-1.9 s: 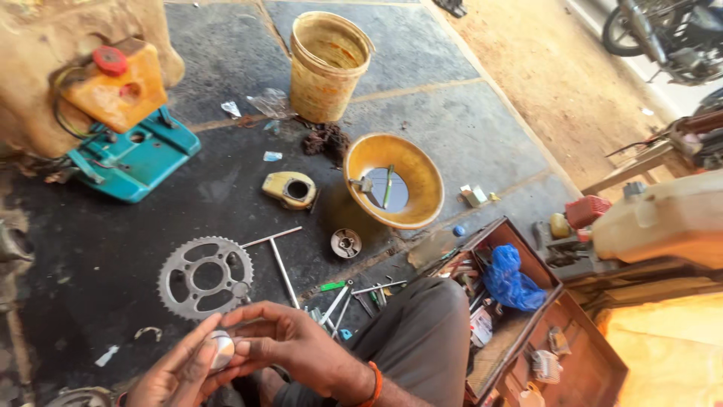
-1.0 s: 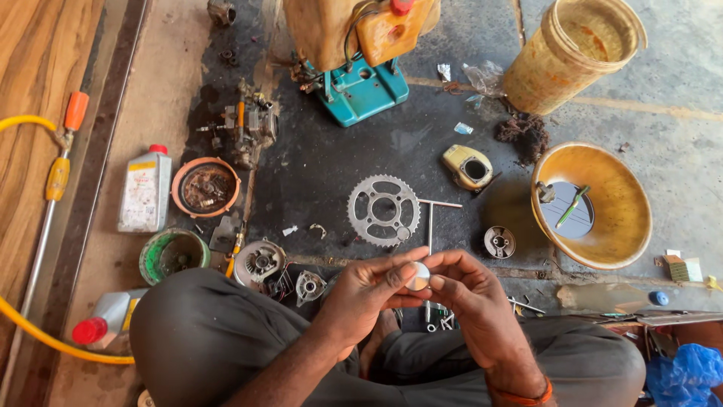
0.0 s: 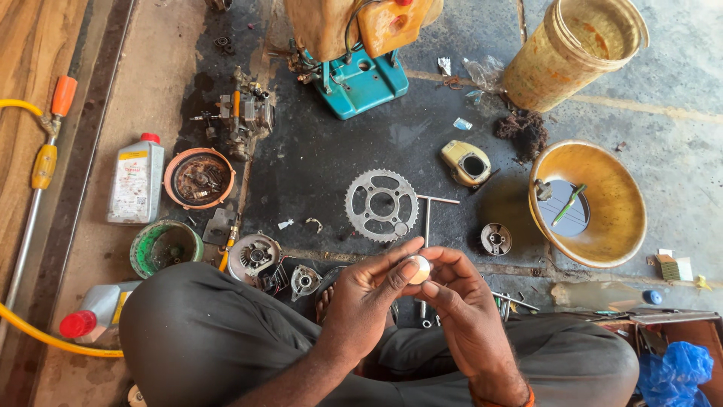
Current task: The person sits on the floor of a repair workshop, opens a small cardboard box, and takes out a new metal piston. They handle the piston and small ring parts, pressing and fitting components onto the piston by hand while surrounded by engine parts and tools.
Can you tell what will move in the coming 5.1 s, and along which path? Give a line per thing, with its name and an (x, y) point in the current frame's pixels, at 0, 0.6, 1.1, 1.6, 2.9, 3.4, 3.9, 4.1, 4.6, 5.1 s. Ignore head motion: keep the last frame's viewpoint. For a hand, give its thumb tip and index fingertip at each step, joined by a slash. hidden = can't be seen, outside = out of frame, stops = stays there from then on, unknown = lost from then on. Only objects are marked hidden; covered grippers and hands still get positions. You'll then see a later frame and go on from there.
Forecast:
small silver metal piston: (417, 270) (416, 269) (416, 268) (422, 270) (406, 282) (418, 283) (425, 286) (427, 284) (422, 266) (422, 269)
left hand: (410, 268)/(417, 243) (407, 267)/(418, 244) (398, 259)/(418, 242) (401, 260)/(424, 246) (412, 285)/(425, 269) (414, 276)/(431, 259) (415, 282)/(432, 260) (417, 278)/(435, 258) (409, 267)/(421, 244) (412, 271)/(424, 246)
right hand: (428, 284)/(425, 255) (427, 287)/(424, 259) (427, 283)/(424, 257) (432, 286)/(432, 258) (422, 295)/(426, 282) (440, 283)/(435, 273) (447, 287)/(441, 275) (449, 282)/(442, 272) (431, 285)/(431, 253) (422, 293)/(432, 252)

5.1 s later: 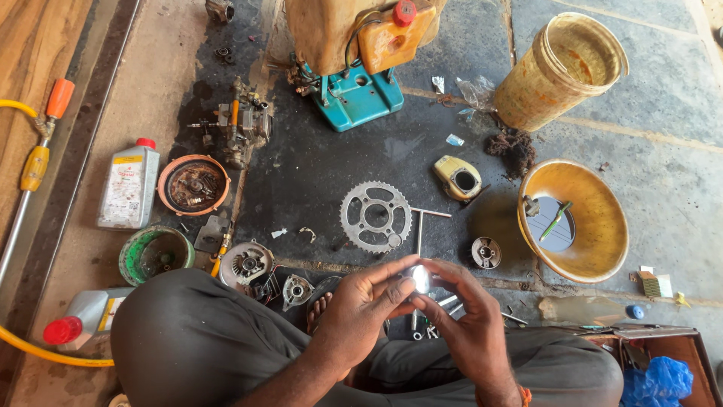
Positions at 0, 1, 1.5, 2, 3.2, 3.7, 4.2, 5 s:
small silver metal piston: (416, 279) (419, 286) (421, 288) (422, 283) (406, 258) (394, 242) (396, 253) (399, 259)
left hand: (407, 281)/(418, 257) (416, 293)/(418, 276) (418, 298)/(422, 271) (416, 294)/(416, 277) (403, 276)/(401, 246) (391, 253)/(393, 224) (394, 271)/(395, 227) (397, 278)/(393, 238)
right hand: (416, 303)/(426, 264) (427, 312)/(428, 277) (432, 306)/(427, 284) (433, 304)/(429, 268) (415, 277)/(414, 254) (399, 256)/(408, 231) (401, 270)/(410, 238) (403, 278)/(414, 250)

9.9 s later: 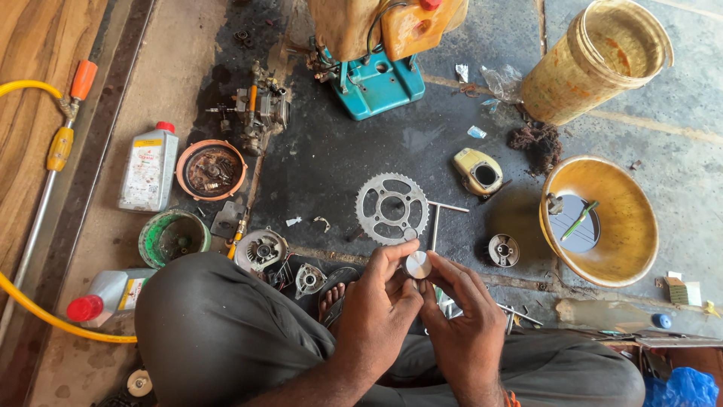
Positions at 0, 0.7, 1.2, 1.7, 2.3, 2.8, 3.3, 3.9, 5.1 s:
left hand: (414, 281)/(414, 243) (417, 284)/(416, 247) (420, 280)/(416, 239) (421, 281)/(419, 242) (424, 285)/(425, 249) (424, 279)/(429, 247) (415, 267)/(429, 246) (410, 265)/(428, 247) (409, 266)/(428, 258)
right hand: (424, 287)/(435, 254) (426, 285)/(436, 256) (431, 284)/(441, 257) (433, 286)/(442, 259) stops

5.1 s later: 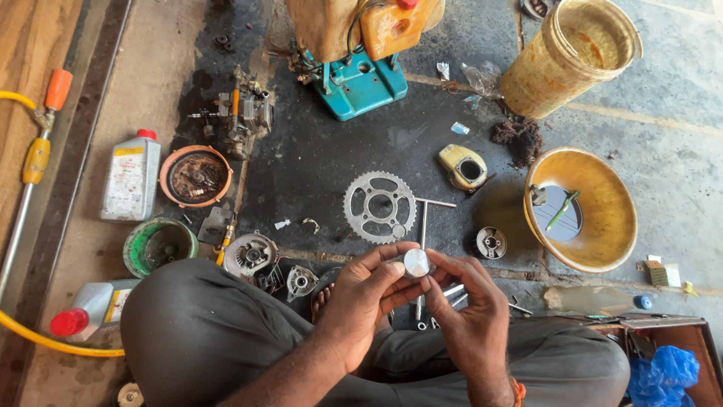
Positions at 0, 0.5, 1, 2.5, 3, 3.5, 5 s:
small silver metal piston: (416, 263) (412, 269) (415, 268) (407, 278) (403, 277) (420, 268) (423, 276)
left hand: (398, 262)/(417, 253) (394, 268)/(418, 257) (400, 271)/(418, 248) (408, 292)/(409, 291) (383, 275)/(411, 256) (404, 264)/(423, 248) (435, 292)/(423, 257)
right hand: (425, 284)/(430, 253) (420, 290)/(425, 258) (425, 288)/(429, 256) (417, 300)/(425, 268) (411, 297)/(419, 262) (426, 288)/(433, 261) (433, 302)/(444, 265)

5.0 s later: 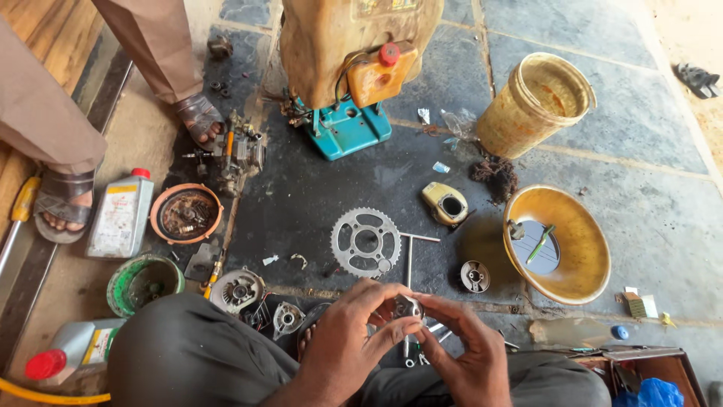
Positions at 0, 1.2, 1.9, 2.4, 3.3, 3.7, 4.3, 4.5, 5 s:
small silver metal piston: (408, 309) (413, 311) (402, 302) (410, 306) (414, 318) (409, 328) (417, 317) (417, 316) (412, 312)
left hand: (418, 324)/(407, 290) (417, 328)/(408, 288) (402, 308)/(402, 290) (407, 312)/(407, 300) (407, 319)/(410, 308) (401, 308)/(404, 329) (417, 330)/(416, 304) (419, 332)/(418, 301) (416, 327)/(418, 294)
right hand: (419, 335)/(428, 298) (421, 336)/(428, 306) (428, 328)/(426, 298) (421, 328)/(421, 292) (418, 350)/(424, 307) (417, 357)/(421, 312) (426, 345)/(428, 305) (426, 344)/(428, 303) (426, 338)/(426, 298)

